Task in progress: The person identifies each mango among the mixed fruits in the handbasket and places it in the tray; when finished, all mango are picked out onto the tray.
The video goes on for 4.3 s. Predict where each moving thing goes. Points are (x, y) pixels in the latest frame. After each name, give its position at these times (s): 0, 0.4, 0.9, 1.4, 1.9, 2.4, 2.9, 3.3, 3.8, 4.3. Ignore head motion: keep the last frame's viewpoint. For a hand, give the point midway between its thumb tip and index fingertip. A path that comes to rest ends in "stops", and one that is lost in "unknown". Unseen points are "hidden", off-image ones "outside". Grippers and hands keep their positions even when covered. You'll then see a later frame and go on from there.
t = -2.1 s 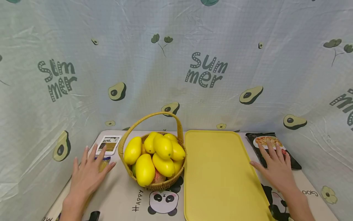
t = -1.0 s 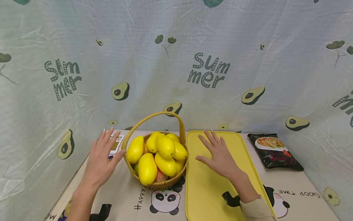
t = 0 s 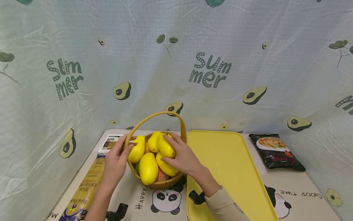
yellow mango: (166, 145) (169, 144) (185, 142) (203, 142) (199, 143) (196, 139) stops
right hand: (160, 147) (164, 145) (182, 143) (199, 141) (197, 144) (193, 139) (196, 137) (185, 143) (174, 149) (172, 148)

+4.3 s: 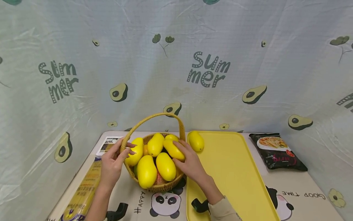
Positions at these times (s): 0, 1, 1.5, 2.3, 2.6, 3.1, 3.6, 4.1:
yellow mango: (174, 149) (198, 137) (211, 139) (209, 142) stops
right hand: (171, 150) (196, 139) (208, 140) (209, 144) (209, 144) (203, 140) (173, 152) (159, 167)

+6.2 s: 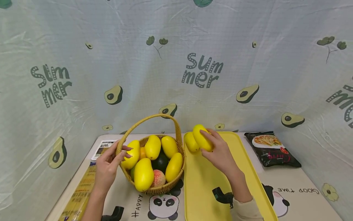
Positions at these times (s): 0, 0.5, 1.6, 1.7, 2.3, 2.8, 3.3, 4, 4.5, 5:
yellow mango: (203, 138) (218, 137) (219, 142) stops
yellow mango: (143, 174) (143, 174) (143, 174) (143, 174) (143, 174) (143, 174) (143, 174) (143, 175) (143, 174) (153, 169)
left hand: (122, 145) (122, 145) (122, 145) (122, 145) (122, 146) (122, 145) (123, 145) (124, 142) (124, 139) (126, 138)
right hand: (199, 140) (213, 139) (219, 143) (219, 143) (213, 139) (193, 143) (163, 161) (133, 187) (135, 185) (147, 175)

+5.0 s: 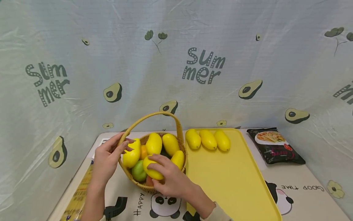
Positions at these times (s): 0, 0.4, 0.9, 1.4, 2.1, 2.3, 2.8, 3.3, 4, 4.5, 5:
yellow mango: (154, 168) (167, 156) (192, 140) (219, 132) (236, 139) stops
right hand: (148, 175) (160, 163) (187, 144) (213, 134) (231, 138) (232, 141) (234, 140) (231, 139) (198, 140) (164, 150) (147, 151)

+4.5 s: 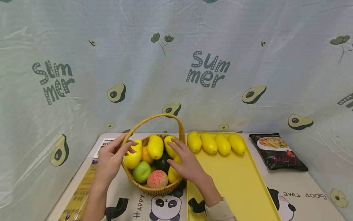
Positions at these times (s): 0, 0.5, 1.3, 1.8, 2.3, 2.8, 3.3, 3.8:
yellow mango: (156, 147) (154, 147) (153, 148) (153, 148) (153, 150) (157, 151) (162, 154) (177, 157)
right hand: (166, 151) (150, 152) (146, 155) (145, 155) (149, 155) (154, 155) (160, 157) (175, 159)

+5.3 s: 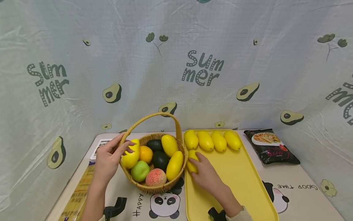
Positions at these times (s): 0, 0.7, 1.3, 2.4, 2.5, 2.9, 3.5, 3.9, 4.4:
yellow mango: (131, 153) (131, 153) (131, 153) (130, 153) (130, 153) (131, 153) (132, 152) (134, 152) (143, 152)
right hand: (189, 166) (181, 160) (152, 166) (124, 159) (123, 159) (124, 157) (125, 155) (129, 154) (141, 154)

